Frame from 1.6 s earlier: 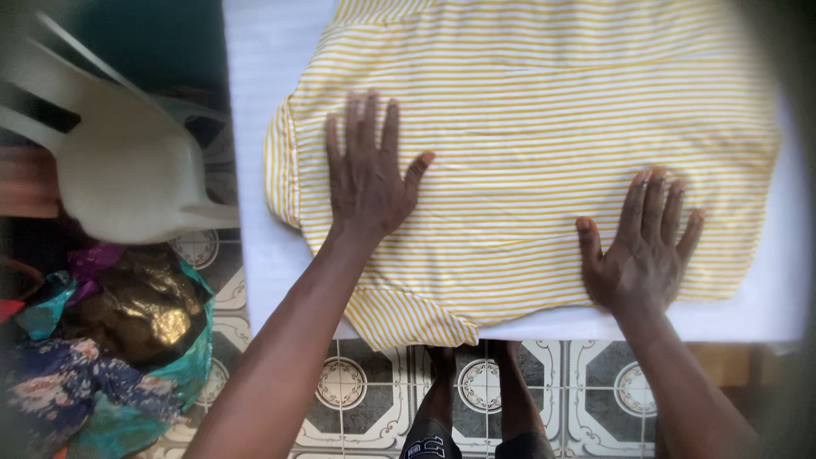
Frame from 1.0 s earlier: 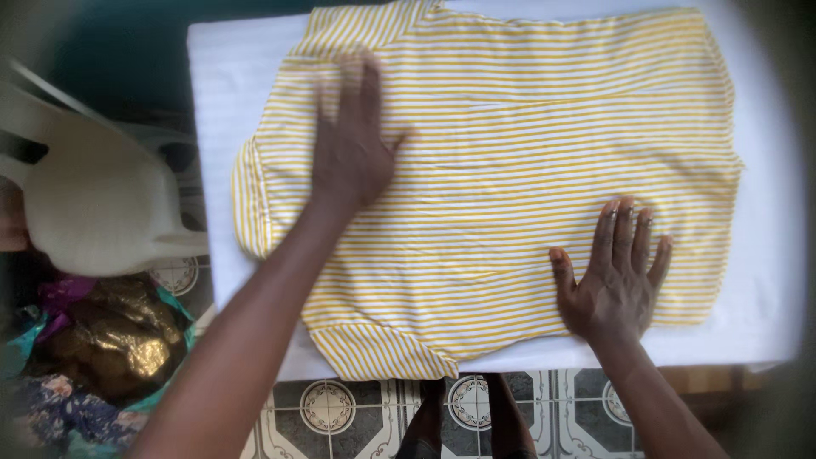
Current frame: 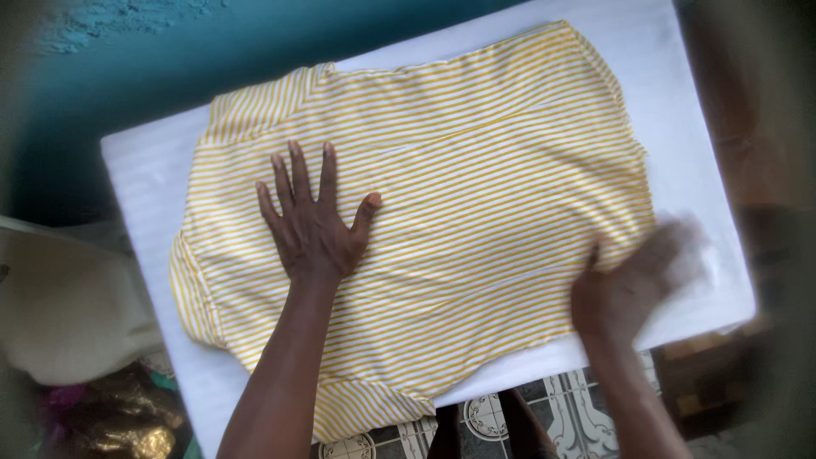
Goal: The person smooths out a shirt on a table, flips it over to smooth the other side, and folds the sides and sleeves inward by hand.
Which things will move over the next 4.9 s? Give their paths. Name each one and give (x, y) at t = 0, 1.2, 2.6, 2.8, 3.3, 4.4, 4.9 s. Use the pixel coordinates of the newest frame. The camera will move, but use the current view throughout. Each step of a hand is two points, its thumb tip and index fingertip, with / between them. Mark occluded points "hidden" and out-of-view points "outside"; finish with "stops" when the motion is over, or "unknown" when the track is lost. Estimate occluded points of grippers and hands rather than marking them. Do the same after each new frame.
left hand: (377, 195)/(325, 146) (387, 199)/(331, 146) (386, 204)/(331, 153) (387, 205)/(330, 152) (213, 156)/(168, 124) (331, 194)/(287, 148) (332, 194)/(287, 146)
right hand: (592, 229)/(679, 212) (521, 61)/outside (479, 143)/(526, 81) (407, 206)/(434, 141) (402, 212)/(434, 148) (417, 216)/(450, 153) (370, 212)/(374, 139)

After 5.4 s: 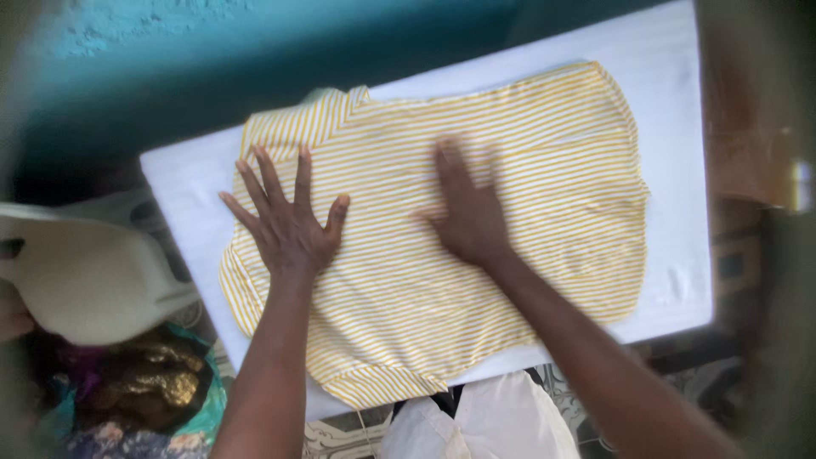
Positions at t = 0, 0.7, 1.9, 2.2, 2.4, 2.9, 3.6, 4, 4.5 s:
yellow and white striped shirt: (440, 236) (440, 236) (440, 236) (440, 236) (440, 236) (440, 236) (429, 232) (431, 241) (427, 204)
left hand: (347, 194)/(302, 148) (352, 191)/(314, 148) (417, 239)/(376, 201) (428, 244)/(387, 204) (451, 305)/(419, 261) (319, 343)/(275, 322) (353, 362)/(358, 365) (354, 372)/(360, 366) (318, 270)/(316, 271)
right hand: (420, 216)/(443, 151) (469, 223)/(509, 163) (592, 228)/(641, 185) (520, 255)/(559, 203) (468, 281)/(482, 228) (616, 238)/(662, 208) (611, 254)/(617, 252) (624, 256)/(619, 261) (601, 203)/(591, 205)

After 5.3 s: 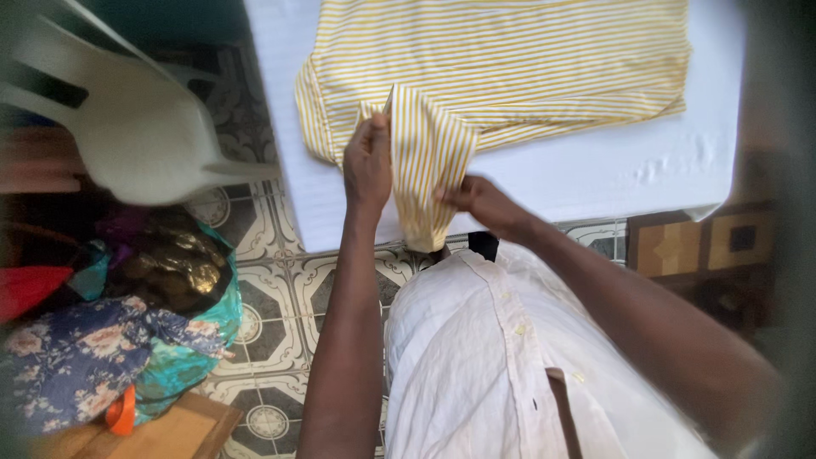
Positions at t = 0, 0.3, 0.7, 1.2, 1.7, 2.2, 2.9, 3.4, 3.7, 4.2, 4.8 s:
left hand: (380, 120)/(397, 130) (373, 139)/(350, 125) (365, 140)/(352, 137) (345, 141)/(337, 142) (345, 145)/(339, 150) (343, 154)/(344, 159) (344, 151)/(342, 159) (344, 173)/(325, 179) (359, 154)/(347, 149) (356, 158)/(343, 170) (436, 167)/(439, 150)
right hand: (439, 194)/(432, 191) (485, 9)/(461, 24) unknown

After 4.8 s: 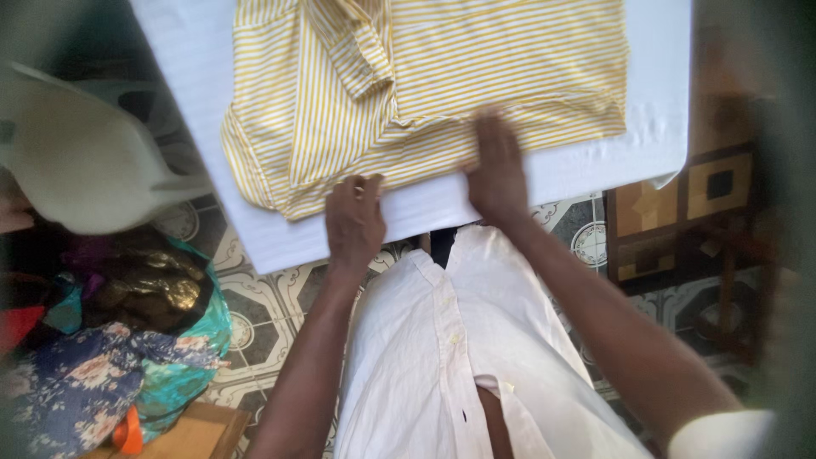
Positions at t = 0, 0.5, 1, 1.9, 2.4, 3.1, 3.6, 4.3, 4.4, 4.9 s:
yellow and white striped shirt: (431, 92) (430, 82) (428, 78) (427, 78) (433, 73) (430, 78) (434, 77) (430, 83) stops
left hand: (373, 194)/(372, 177) (407, 187)/(390, 138) (404, 186)/(386, 136) (422, 123)/(413, 122) (429, 161)/(427, 121) (431, 164)/(426, 109) (439, 163)/(430, 110) (435, 157)/(429, 103) (437, 160)/(434, 111) (345, 233)/(309, 192)
right hand: (466, 165)/(486, 120) (576, 145)/(622, 97) (617, 122)/(625, 129) (585, 95)/(591, 87) (461, 180)/(474, 125) (448, 157)/(462, 104) (626, 82)/(683, 55) (607, 76)/(659, 44) (597, 86)/(651, 54) (469, 178)/(496, 122)

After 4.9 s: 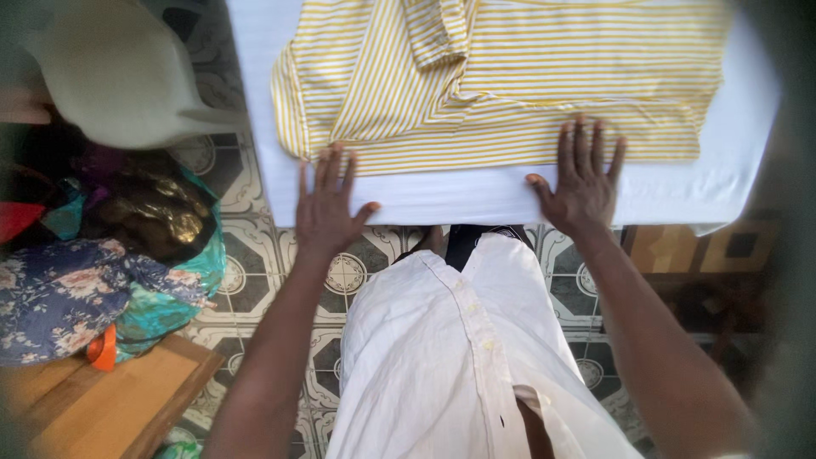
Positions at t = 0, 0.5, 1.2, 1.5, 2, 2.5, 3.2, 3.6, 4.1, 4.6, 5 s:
yellow and white striped shirt: (500, 74) (500, 74) (500, 74) (500, 74) (500, 74) (500, 74) (500, 74) (504, 57) (497, 59) (515, 57) (515, 57)
left hand: (384, 200)/(356, 150) (417, 197)/(404, 151) (438, 187)/(440, 147) (441, 186)/(442, 147) stops
right hand: (526, 171)/(567, 119) (471, 190)/(498, 135) (632, 130)/(709, 98) (459, 164)/(483, 101) (694, 105)/(758, 80) (599, 166)/(656, 125) (692, 145)/(717, 133) (689, 141)/(701, 135) (679, 146)/(696, 153) (497, 176)/(523, 120) (643, 157)/(716, 121)

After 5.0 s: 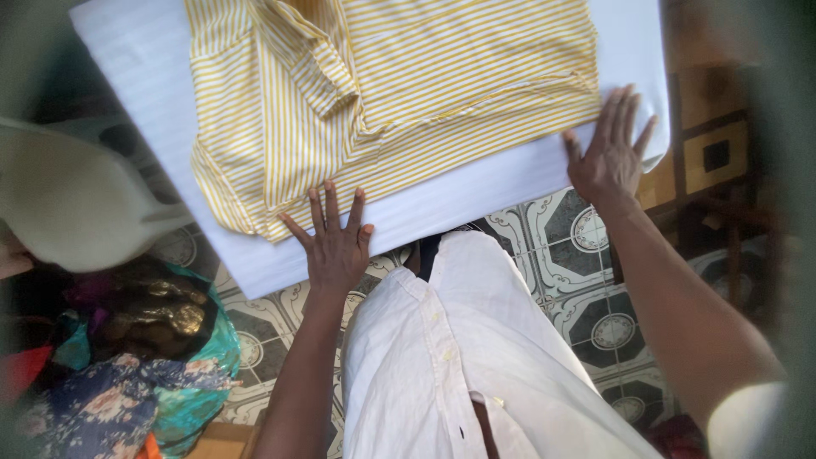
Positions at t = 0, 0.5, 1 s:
right hand: (547, 144)/(599, 93) (461, 148)/(492, 79) (450, 168)/(471, 118)

